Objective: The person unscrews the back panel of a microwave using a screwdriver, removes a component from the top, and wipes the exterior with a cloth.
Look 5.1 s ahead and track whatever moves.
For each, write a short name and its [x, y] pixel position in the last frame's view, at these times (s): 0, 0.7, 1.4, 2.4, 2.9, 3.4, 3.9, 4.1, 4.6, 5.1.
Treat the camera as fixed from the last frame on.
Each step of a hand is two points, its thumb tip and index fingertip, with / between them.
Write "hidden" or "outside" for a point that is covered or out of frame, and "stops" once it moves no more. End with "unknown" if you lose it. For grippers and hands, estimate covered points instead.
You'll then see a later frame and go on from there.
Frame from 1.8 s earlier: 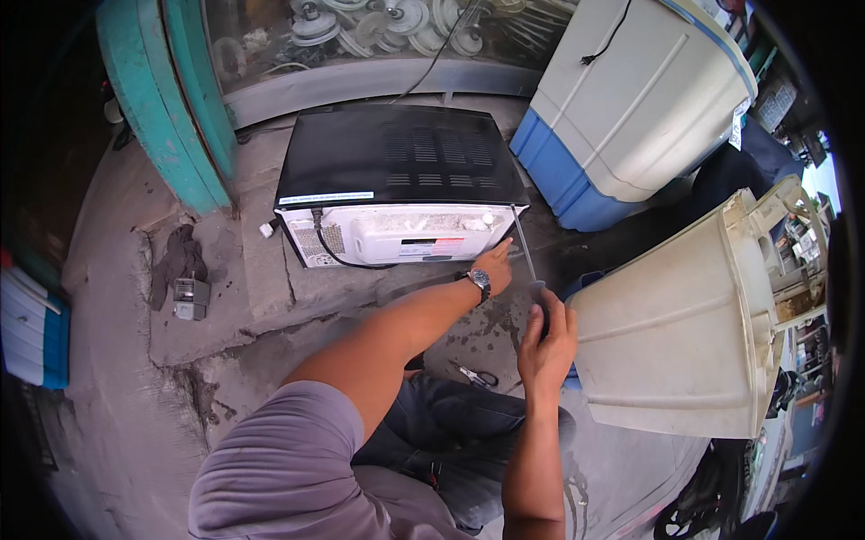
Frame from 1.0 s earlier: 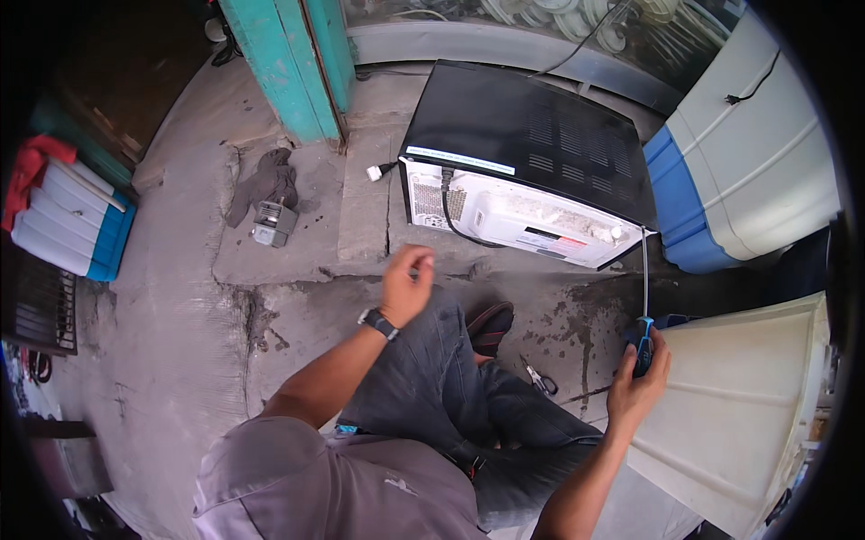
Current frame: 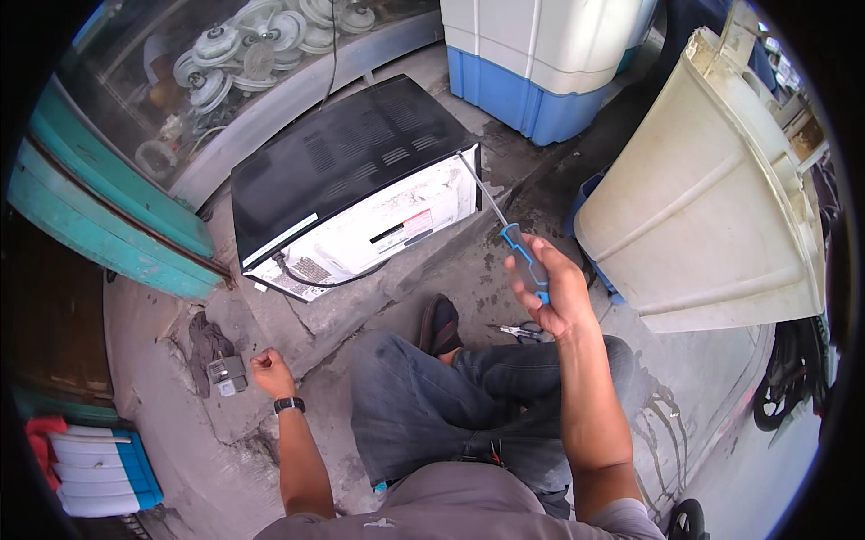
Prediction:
blue and black screwdriver: [508, 231] [516, 265] [527, 317] [551, 292] [514, 277] [508, 271] [507, 270] [507, 270] [508, 268] [507, 263]
left hand: [270, 348]/[268, 352] [454, 273]/[457, 269] [472, 240]/[476, 235] [503, 203]/[505, 191] [479, 198]/[469, 198] stops
right hand: [535, 245]/[519, 238] [528, 298]/[531, 274] [538, 341]/[540, 318] [551, 316]/[559, 295] [518, 297]/[523, 279] [513, 292]/[517, 274] [513, 290]/[517, 272] unknown

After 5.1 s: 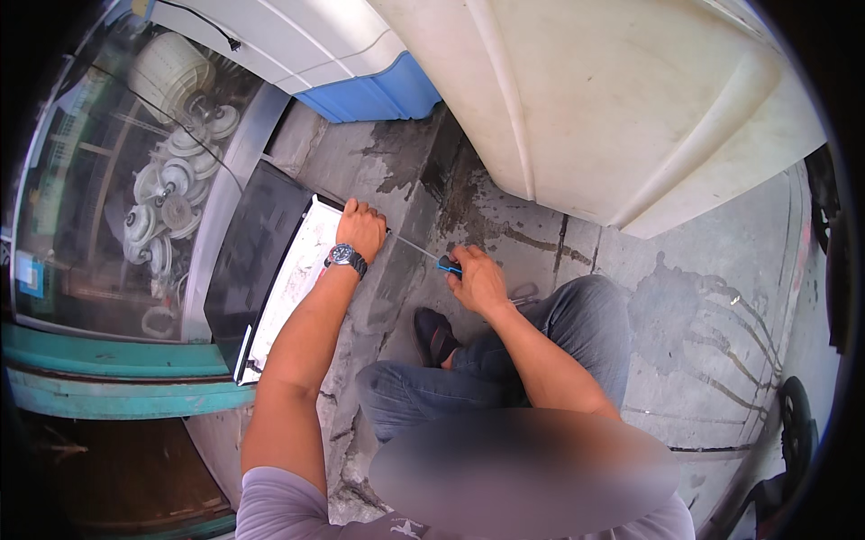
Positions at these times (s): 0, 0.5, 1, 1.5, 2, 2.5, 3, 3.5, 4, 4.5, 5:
black microwave oven: [277, 267] [277, 267] [277, 267] [277, 267] [277, 267] [277, 267] [272, 276] [270, 280] [295, 255] [307, 245] [303, 243]
blue and black screwdriver: [437, 261] [437, 262] [444, 259] [442, 263] [445, 256] [451, 257] [453, 275] [323, 191] [322, 141] [367, 142] [488, 311]
left hand: [380, 223]/[375, 227] [408, 245]/[407, 239] [419, 238]/[418, 239] [422, 233]/[425, 238] [406, 266]/[410, 261] [280, 366]/[284, 360] [274, 352]/[284, 339] [305, 346]/[310, 330] [357, 309]/[370, 308] [381, 295]/[383, 299] [309, 418]/[305, 416]
right hand: [451, 270]/[457, 258] [452, 268]/[461, 260] [464, 268]/[466, 265] [464, 272]/[464, 271] [463, 265]/[466, 254] [459, 266]/[466, 263] [457, 288]/[464, 279] [324, 218]/[342, 184] [320, 157]/[333, 144] [367, 159]/[375, 150] [482, 331]/[487, 319]

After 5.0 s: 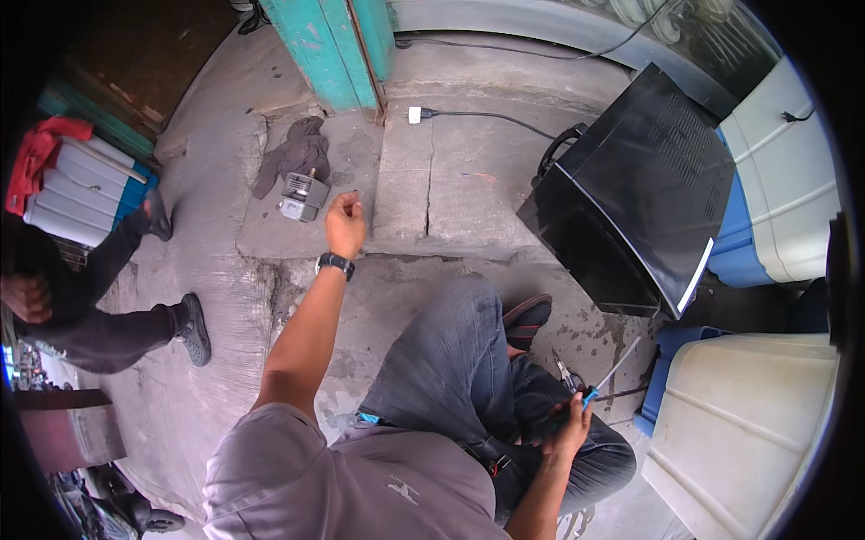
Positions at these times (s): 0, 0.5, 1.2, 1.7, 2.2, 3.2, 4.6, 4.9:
blue and black screwdriver: [596, 389] [537, 373] [524, 355] [521, 348] [521, 345] [512, 321] stops
left hand: [357, 206]/[355, 199] [348, 193]/[351, 189] [533, 271]/[533, 273] [541, 271]/[545, 266] [543, 272]/[546, 267] [548, 256]/[547, 259] [543, 284]/[541, 286] [546, 283]/[542, 289]
right hand: [581, 392]/[583, 385] [515, 393]/[521, 389] [505, 373]/[511, 369] [503, 364]/[507, 359] [503, 363]/[509, 358] [508, 332]/[496, 329] [496, 325]/[497, 331] [514, 330]/[496, 327]

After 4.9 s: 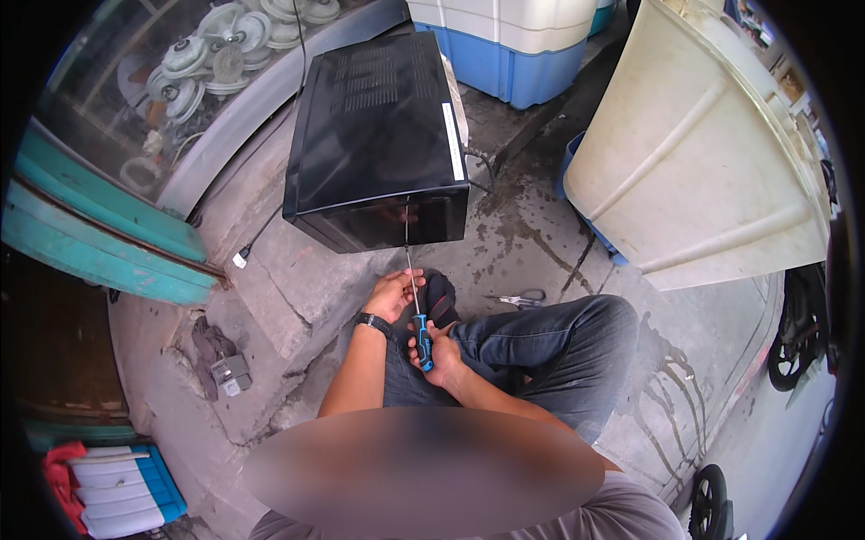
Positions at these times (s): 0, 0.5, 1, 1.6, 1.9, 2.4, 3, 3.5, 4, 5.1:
blue and black screwdriver: [418, 313] [415, 313] [418, 312] [425, 310] [421, 312] [428, 311] [416, 321] [405, 323] [400, 321] [380, 320]
left hand: [413, 268]/[418, 273] [412, 268]/[412, 272] [413, 263]/[416, 268] [419, 257]/[418, 264] [390, 276]/[392, 273] [386, 269]/[389, 265] [380, 262]/[384, 259] [367, 258]/[372, 256] stops
right hand: [427, 320]/[413, 332] [420, 321]/[413, 329] [420, 319]/[418, 324] [426, 317]/[430, 323] [424, 317]/[423, 327] [427, 315]/[431, 323] [428, 315]/[413, 332] [404, 326]/[405, 337] [398, 328]/[406, 333] [374, 325]/[386, 331]

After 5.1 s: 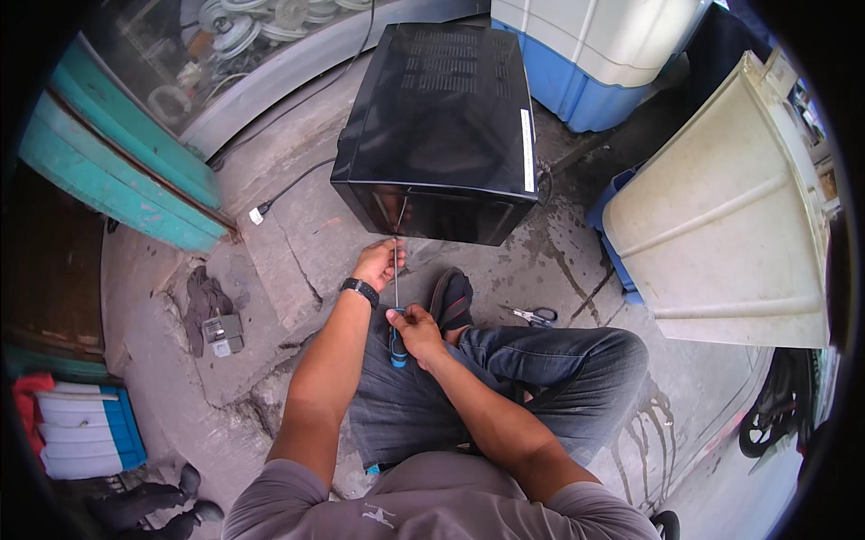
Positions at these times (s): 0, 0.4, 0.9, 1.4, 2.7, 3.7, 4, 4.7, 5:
left hand: [394, 240]/[402, 243] [394, 246]/[402, 250] [402, 253]/[399, 257] [399, 255]/[398, 260] [398, 344]/[414, 348] [399, 349]/[388, 342] [393, 352]/[379, 349] [391, 348]/[370, 330] [379, 345]/[381, 344]
right hand: [390, 312]/[399, 321] [392, 308]/[397, 317] [389, 313]/[401, 297] [384, 311]/[394, 304] [403, 269]/[400, 287] [396, 281]/[385, 298] [383, 286]/[373, 300] [381, 284]/[374, 286] [385, 283]/[373, 288]

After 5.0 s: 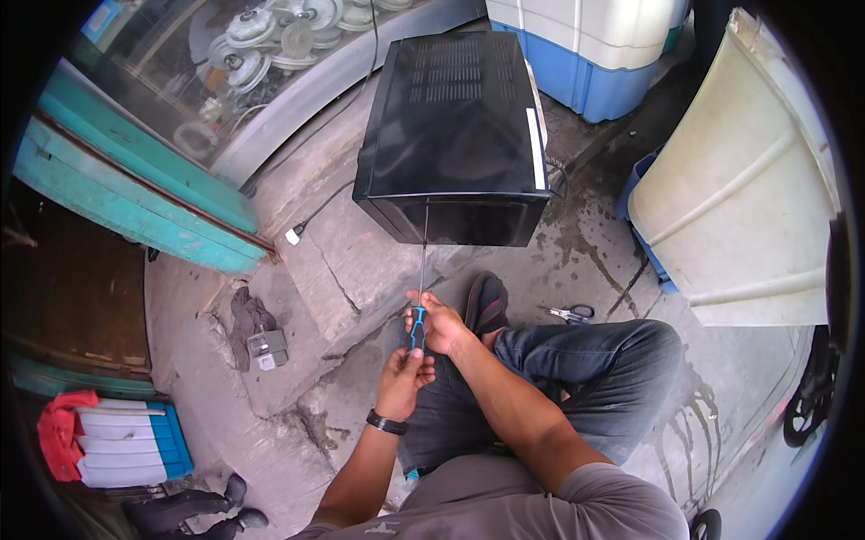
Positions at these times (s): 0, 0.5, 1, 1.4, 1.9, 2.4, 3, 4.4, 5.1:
black microwave oven: [454, 138] [454, 138] [454, 138] [454, 138] [454, 138] [454, 135] [406, 164] [377, 157] [379, 193]
blue and black screwdriver: [420, 305] [428, 304] [426, 303] [427, 304] [563, 293] [551, 246] [406, 292] [519, 197] [434, 300]
left hand: [417, 350]/[419, 350] [420, 350]/[432, 354] [430, 350]/[422, 348] [440, 353]/[410, 345] [383, 267]/[362, 255] [382, 186]/[365, 191] [268, 168]/[281, 169] [261, 236]/[268, 222] [230, 229]/[240, 227]
right hand: [421, 291]/[409, 296] [430, 283]/[418, 299] [418, 288]/[408, 296] [425, 277]/[408, 286] [554, 310]/[535, 309] [538, 202]/[532, 215] [395, 259]/[411, 269] [514, 199]/[513, 163] [443, 311]/[464, 250]

